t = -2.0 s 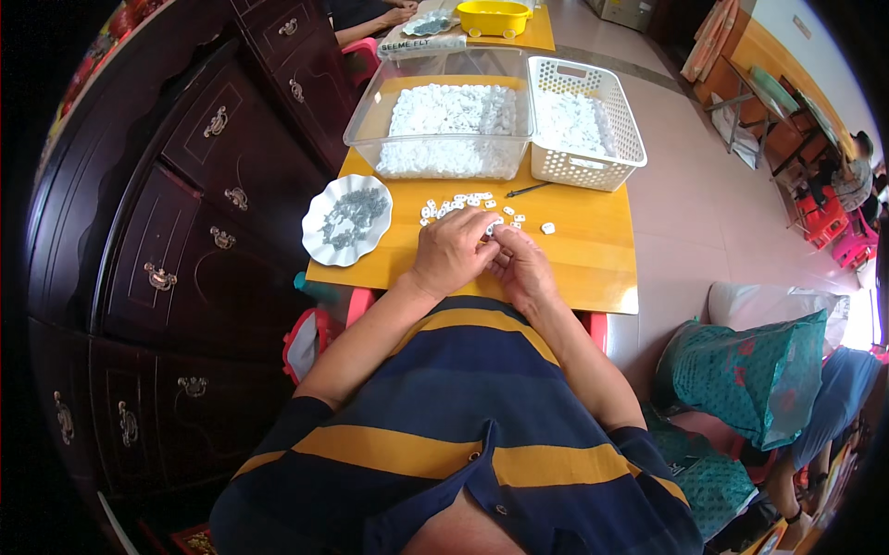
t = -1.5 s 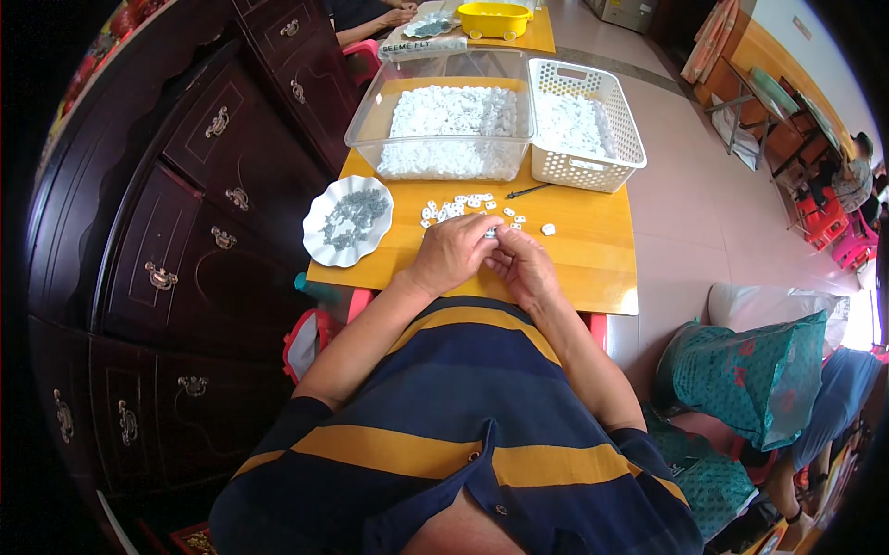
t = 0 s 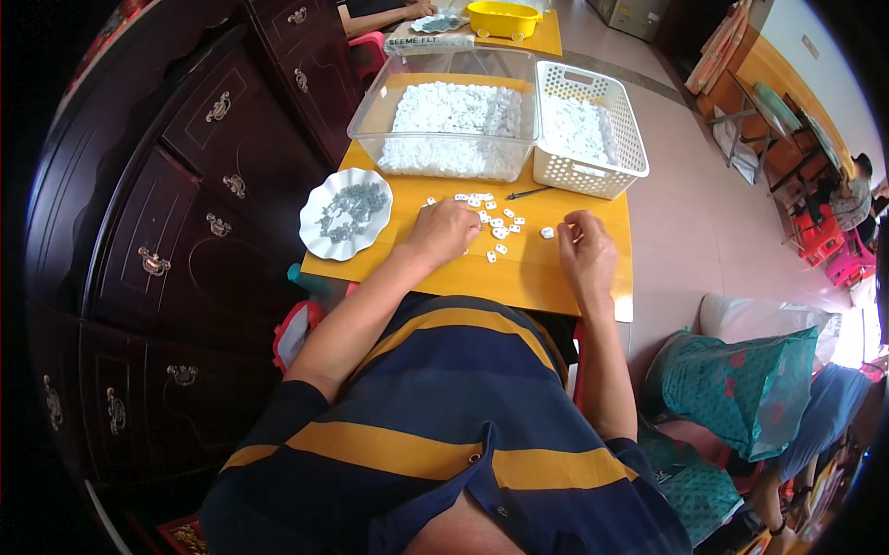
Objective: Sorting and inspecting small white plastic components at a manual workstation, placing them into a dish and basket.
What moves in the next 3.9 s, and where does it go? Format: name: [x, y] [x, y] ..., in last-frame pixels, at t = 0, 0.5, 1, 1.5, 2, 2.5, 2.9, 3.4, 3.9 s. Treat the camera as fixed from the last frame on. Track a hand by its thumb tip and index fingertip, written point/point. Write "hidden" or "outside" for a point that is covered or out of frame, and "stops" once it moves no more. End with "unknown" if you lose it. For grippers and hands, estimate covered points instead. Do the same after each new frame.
left hand: [475, 228]/[471, 231] [482, 228]/[476, 230] [485, 228]/[477, 225] [505, 238]/[503, 231] [492, 229]/[488, 230] [494, 234]/[492, 235] [494, 235]/[490, 237] [497, 233]/[496, 241] [480, 219]/[481, 223]
right hand: [566, 227]/[571, 223] [533, 237]/[535, 237] [518, 236]/[521, 241] [514, 232]/[507, 245] [513, 231]/[507, 241] [504, 237]/[502, 246] [505, 240]/[507, 248] [509, 235]/[508, 237] [513, 242]/[516, 239]

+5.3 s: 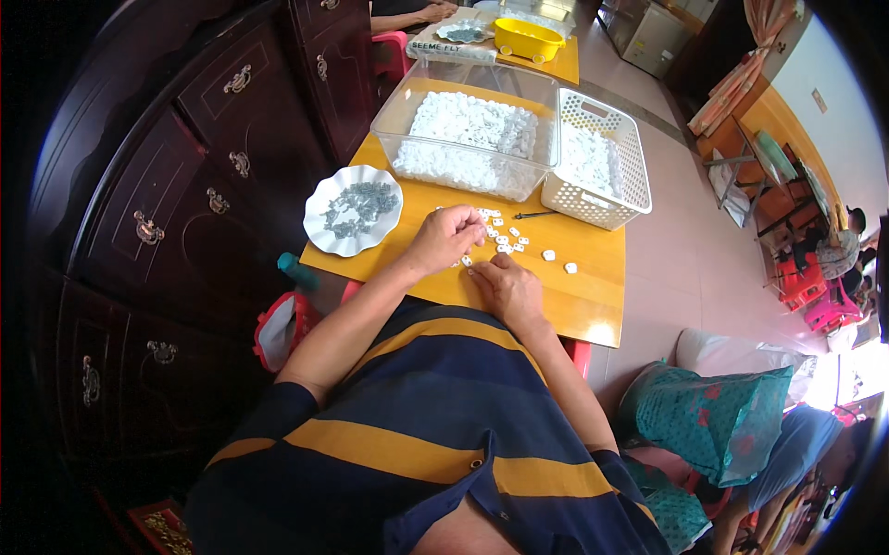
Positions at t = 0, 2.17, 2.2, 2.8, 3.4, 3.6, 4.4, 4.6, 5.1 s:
small white plastic housing: hidden [500, 257] [500, 258] [507, 257] [544, 246] [541, 245] [525, 252] [510, 257] [503, 261]
left hand: [481, 229]/[480, 233] [493, 250]/[488, 251] [492, 251]/[488, 251] [494, 250]/[495, 248] [497, 254]/[494, 252] [498, 254]/[493, 253] [490, 240]/[493, 241] [487, 242]/[495, 238] [490, 254]/[502, 242]
right hand: [476, 276]/[478, 268] [506, 259]/[510, 255] [506, 259]/[510, 255] [513, 256]/[516, 254] [553, 243]/[555, 240] [550, 244]/[552, 241] [532, 249]/[533, 245] [519, 253]/[520, 248] [512, 255]/[514, 251]

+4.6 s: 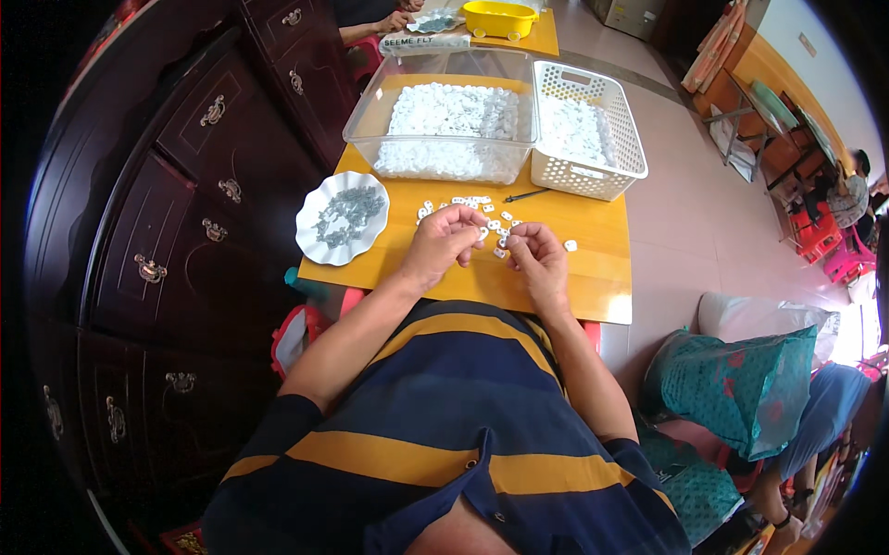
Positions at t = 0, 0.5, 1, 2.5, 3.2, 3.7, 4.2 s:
left hand: [477, 231]/[485, 225] [483, 242]/[493, 229] [483, 244]/[495, 232] [494, 254]/[499, 234] [490, 258]/[502, 243] [489, 260]/[501, 245] [499, 263]/[505, 227]
right hand: [513, 238]/[514, 232] [506, 240]/[507, 236] [503, 243]/[504, 240] [498, 242]/[506, 237] [498, 248]/[499, 248] [496, 251]/[495, 259] [503, 241]/[500, 248]

